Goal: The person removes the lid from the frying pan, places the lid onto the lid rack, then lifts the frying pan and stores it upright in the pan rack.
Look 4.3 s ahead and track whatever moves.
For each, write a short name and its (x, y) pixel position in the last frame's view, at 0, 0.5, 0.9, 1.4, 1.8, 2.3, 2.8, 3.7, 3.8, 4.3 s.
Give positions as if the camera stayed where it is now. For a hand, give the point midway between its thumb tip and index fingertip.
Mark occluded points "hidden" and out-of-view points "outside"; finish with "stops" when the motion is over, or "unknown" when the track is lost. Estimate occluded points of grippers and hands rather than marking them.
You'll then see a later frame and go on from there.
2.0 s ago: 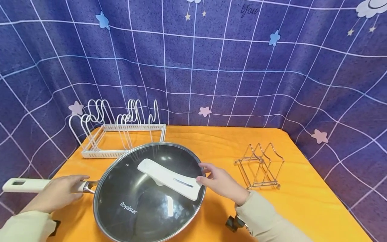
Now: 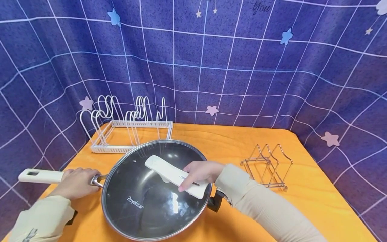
left hand: (96, 182) (96, 182) (96, 182) (96, 182) (92, 181) (77, 180) stops
right hand: (178, 189) (177, 187) (172, 181) (173, 180) (173, 178) (173, 178) (173, 178) (173, 178) (173, 178) (174, 175)

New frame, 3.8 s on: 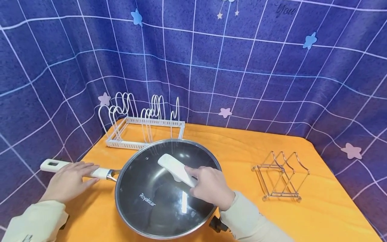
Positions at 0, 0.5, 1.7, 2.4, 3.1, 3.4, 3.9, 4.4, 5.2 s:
glass lid with white handle: (169, 188) (172, 182) (189, 172) (210, 168) (230, 164) (234, 161) (251, 157) (273, 147) (303, 143)
left hand: (94, 174) (95, 174) (105, 169) (120, 165) (128, 162) (132, 161) (142, 161) (157, 157) (184, 153)
right hand: (185, 178) (186, 175) (205, 168) (222, 168) (239, 166) (246, 164) (261, 161) (284, 156) (311, 152)

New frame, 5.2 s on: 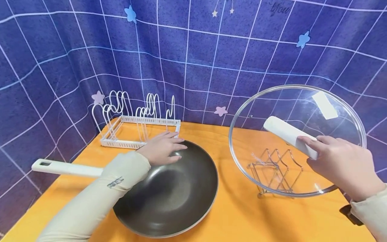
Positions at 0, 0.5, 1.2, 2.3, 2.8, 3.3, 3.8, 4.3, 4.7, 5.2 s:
glass lid with white handle: (296, 141) (315, 141) (336, 142) (373, 154) (372, 152) (366, 154) (358, 155) (354, 158) (350, 161) (349, 159)
left hand: (180, 152) (202, 155) (242, 150) (270, 157) (269, 164) (268, 166) (269, 167) stops
right hand: (304, 149) (318, 144) (347, 150) outside outside (374, 160) (367, 165) (359, 166) (353, 168) (349, 165)

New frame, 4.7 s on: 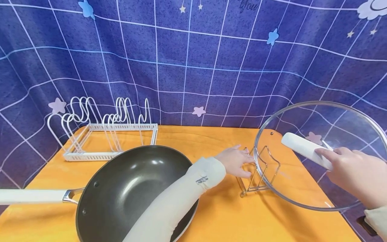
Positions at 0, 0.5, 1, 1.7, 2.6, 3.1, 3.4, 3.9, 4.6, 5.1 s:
glass lid with white handle: (320, 155) (319, 153) (312, 157) (309, 156) (304, 153) stops
right hand: (323, 162) (320, 159) (310, 164) (308, 161) (299, 157) (300, 157) (299, 159) (291, 165) (290, 163) (274, 173)

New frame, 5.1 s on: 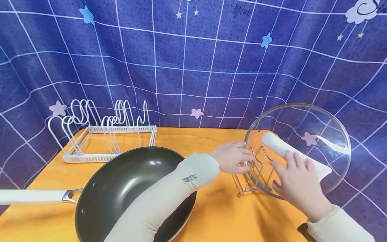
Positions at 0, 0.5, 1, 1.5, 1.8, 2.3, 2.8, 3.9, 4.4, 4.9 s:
black frying pan with white handle: (135, 197) (135, 197) (135, 197) (135, 197) (135, 197) (138, 201) (138, 201) (151, 199) (166, 193) (176, 183)
left hand: (248, 165) (219, 162) (178, 163) (142, 165) (120, 169) (83, 186) (57, 201) (70, 199) (88, 193) (99, 186)
right hand: (269, 172) (241, 171) (232, 183) (201, 192) (190, 194) (186, 195) (185, 197) (198, 195) (212, 192) (219, 180)

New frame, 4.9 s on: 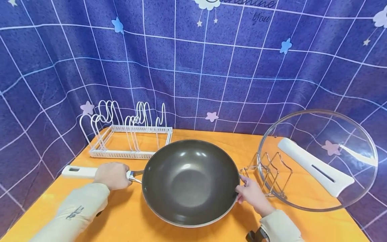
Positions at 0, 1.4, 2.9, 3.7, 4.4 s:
black frying pan with white handle: (191, 183) (194, 175) (200, 162) (199, 159) (200, 152)
left hand: (121, 180) (122, 179) (134, 175) (132, 177) (135, 171)
right hand: (233, 183) (231, 186) (234, 169) (231, 175) (230, 165)

